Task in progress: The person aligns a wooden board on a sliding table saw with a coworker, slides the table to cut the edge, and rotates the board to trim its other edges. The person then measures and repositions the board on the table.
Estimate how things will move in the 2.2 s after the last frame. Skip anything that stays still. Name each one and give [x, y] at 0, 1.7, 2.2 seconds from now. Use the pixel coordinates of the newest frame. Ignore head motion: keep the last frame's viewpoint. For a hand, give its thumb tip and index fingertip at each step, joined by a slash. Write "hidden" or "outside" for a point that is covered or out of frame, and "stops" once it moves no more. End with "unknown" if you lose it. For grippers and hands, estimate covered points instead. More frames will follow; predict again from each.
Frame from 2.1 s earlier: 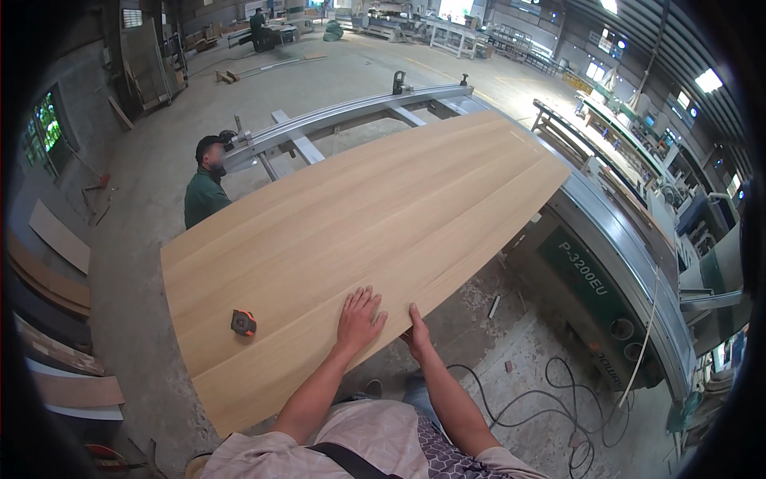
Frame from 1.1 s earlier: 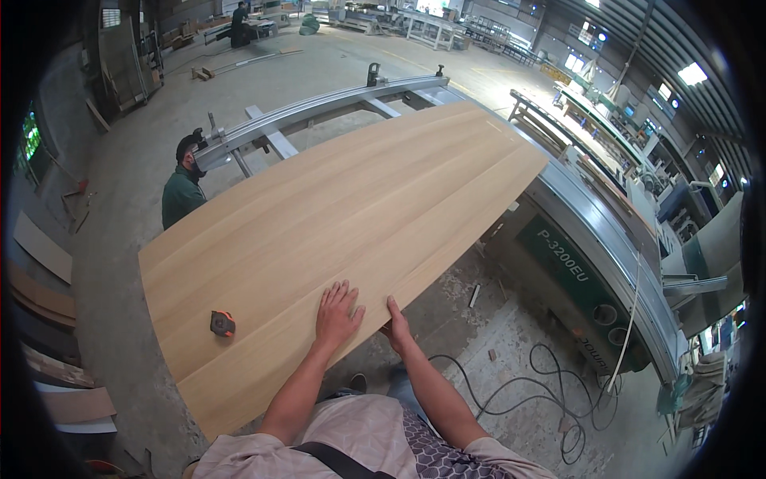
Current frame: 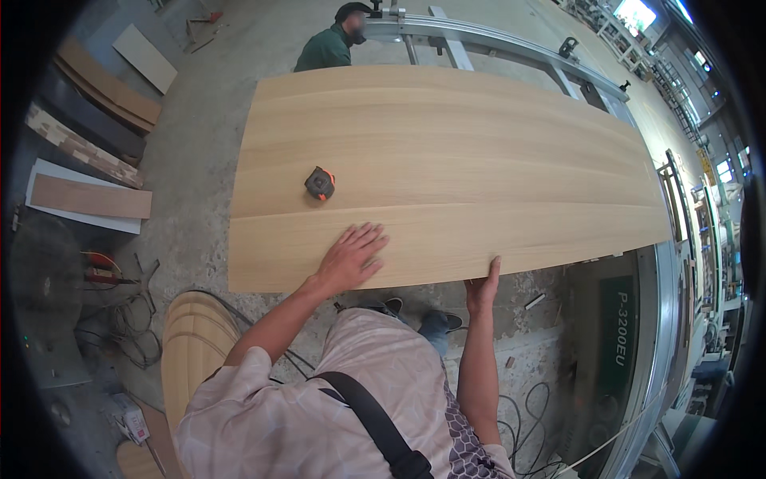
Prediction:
black and orange tape measure: [320, 183] [364, 233] [368, 246]
left hand: [381, 262]/[385, 237] [361, 239]/[363, 220] [348, 209]/[352, 207]

